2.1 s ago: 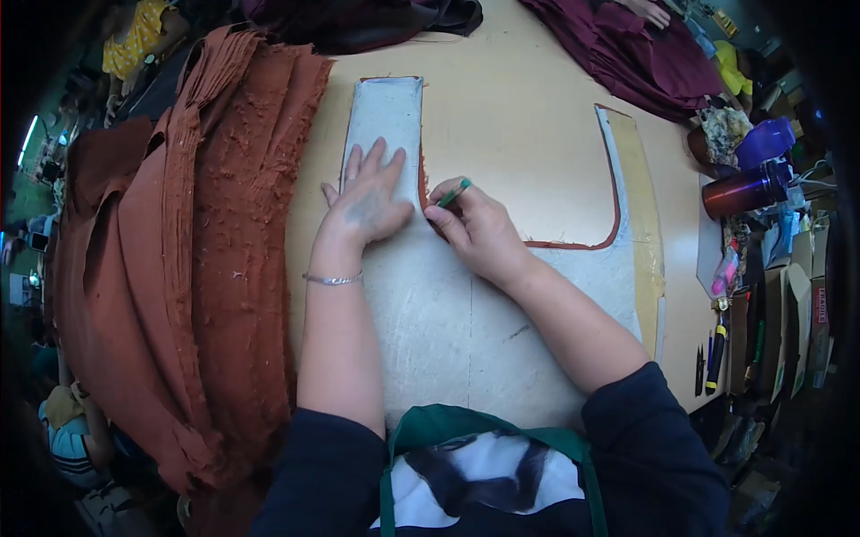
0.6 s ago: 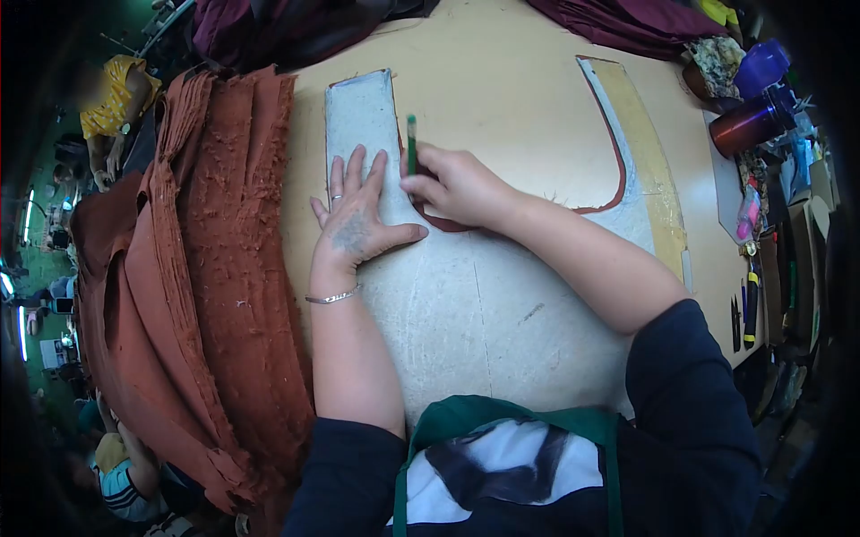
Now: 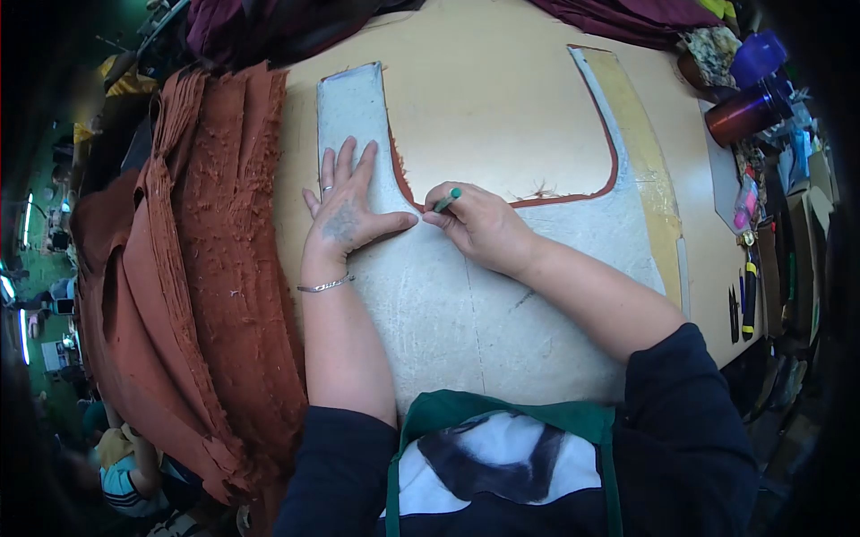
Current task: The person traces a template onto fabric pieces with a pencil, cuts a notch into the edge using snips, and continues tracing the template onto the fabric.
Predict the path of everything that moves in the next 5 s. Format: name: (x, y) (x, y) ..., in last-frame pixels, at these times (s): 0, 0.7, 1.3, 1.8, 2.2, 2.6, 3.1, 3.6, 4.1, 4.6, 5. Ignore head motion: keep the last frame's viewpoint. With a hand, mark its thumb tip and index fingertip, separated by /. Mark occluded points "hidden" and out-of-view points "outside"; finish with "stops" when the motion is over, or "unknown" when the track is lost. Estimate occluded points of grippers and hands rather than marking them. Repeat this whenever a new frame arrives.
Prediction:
green pencil: (445, 201) (432, 174) (402, 140) (517, 187) (504, 174) (469, 164) (647, 148) (665, 155) (604, 165) (422, 164) (597, 165)
left hand: (409, 229)/(368, 148) (455, 249)/(379, 188) (466, 250)/(377, 188) (462, 251)/(389, 189) (558, 317)/(548, 263) (561, 326)/(548, 261) (559, 326)/(551, 259) (561, 326)/(555, 261) (480, 251)/(399, 199) (468, 248)/(375, 194) unknown
right hand: (425, 218)/(432, 208) (425, 202)/(427, 192) (394, 173)/(401, 161) (490, 207)/(491, 203) (483, 200)/(487, 198) (467, 197)/(474, 186) (628, 161)/(629, 160) (642, 161)/(640, 160) (586, 187)/(590, 183) (417, 196)/(424, 188) (577, 183)/(578, 181)

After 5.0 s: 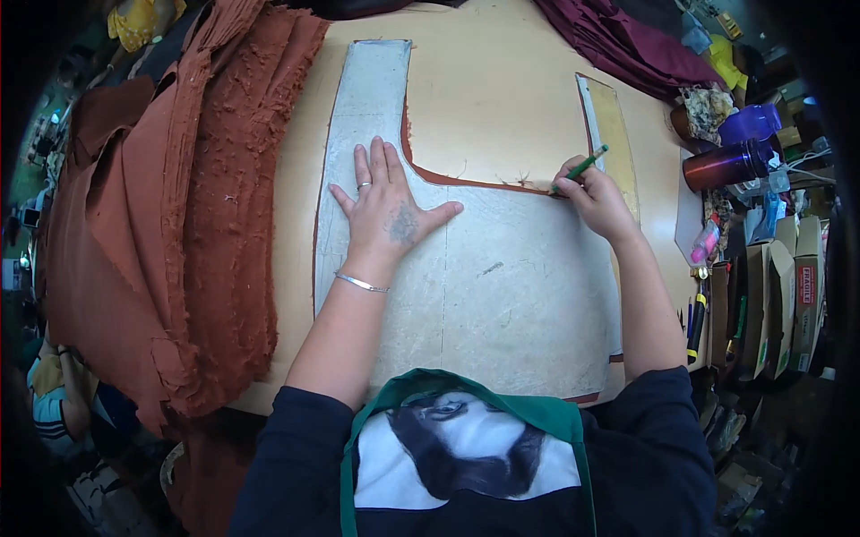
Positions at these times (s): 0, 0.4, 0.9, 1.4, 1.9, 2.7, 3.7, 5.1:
green pencil: (579, 169) (424, 130) (518, 158) (652, 150) (639, 169) (635, 167) (608, 176) (624, 172)
right hand: (559, 180)/(559, 179) (423, 155)/(427, 148) (500, 176)/(502, 170) (641, 167)/(636, 164) (631, 181)/(634, 181) (626, 184)/(635, 179) (588, 181)/(590, 181) (605, 172)/(607, 172)

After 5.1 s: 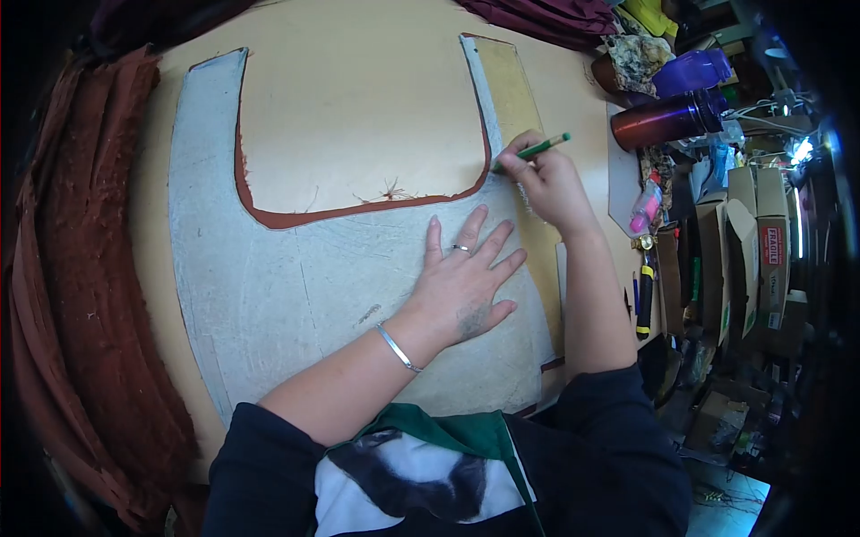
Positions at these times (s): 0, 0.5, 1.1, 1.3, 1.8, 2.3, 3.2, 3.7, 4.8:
green pencil: (531, 152) (526, 105) (505, 47) (521, 89) (446, 179) (526, 109) (560, 84) (578, 125) (586, 129)
right hand: (505, 156)/(508, 155) (504, 113)/(506, 115) (483, 53)/(483, 55) (498, 91)/(499, 92) (425, 190)/(433, 189) (503, 119)/(506, 120) (533, 84)/(533, 83) (553, 126)/(554, 129) (562, 129)/(563, 126)

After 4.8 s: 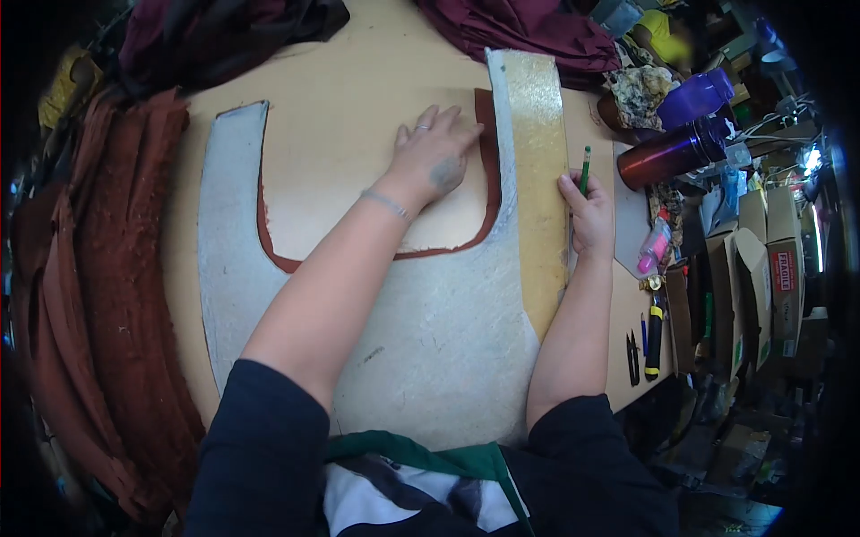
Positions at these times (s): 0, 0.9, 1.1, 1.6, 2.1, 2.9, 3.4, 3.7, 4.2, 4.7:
green pencil: (585, 175) (552, 179) (549, 180) (577, 121) (515, 66) (541, 72) (564, 86) (572, 96) (295, 227) (291, 241)
left hand: (461, 151)/(474, 130) (471, 129)/(459, 96) (472, 124)/(461, 96) (490, 135)/(484, 107) (482, 133)/(481, 101) (489, 133)/(480, 100) (488, 123)/(475, 95) (309, 166)/(299, 138) (316, 301)/(242, 247) (312, 300)/(247, 245)
right hand: (560, 177)/(563, 174) (536, 192)/(548, 195) (536, 192)/(548, 194) (563, 113)/(546, 117) (488, 65)/(494, 71) (505, 69)/(515, 75) (542, 78)/(545, 81) (544, 83)/(547, 88) (270, 245)/(278, 242) (269, 262)/(275, 255)

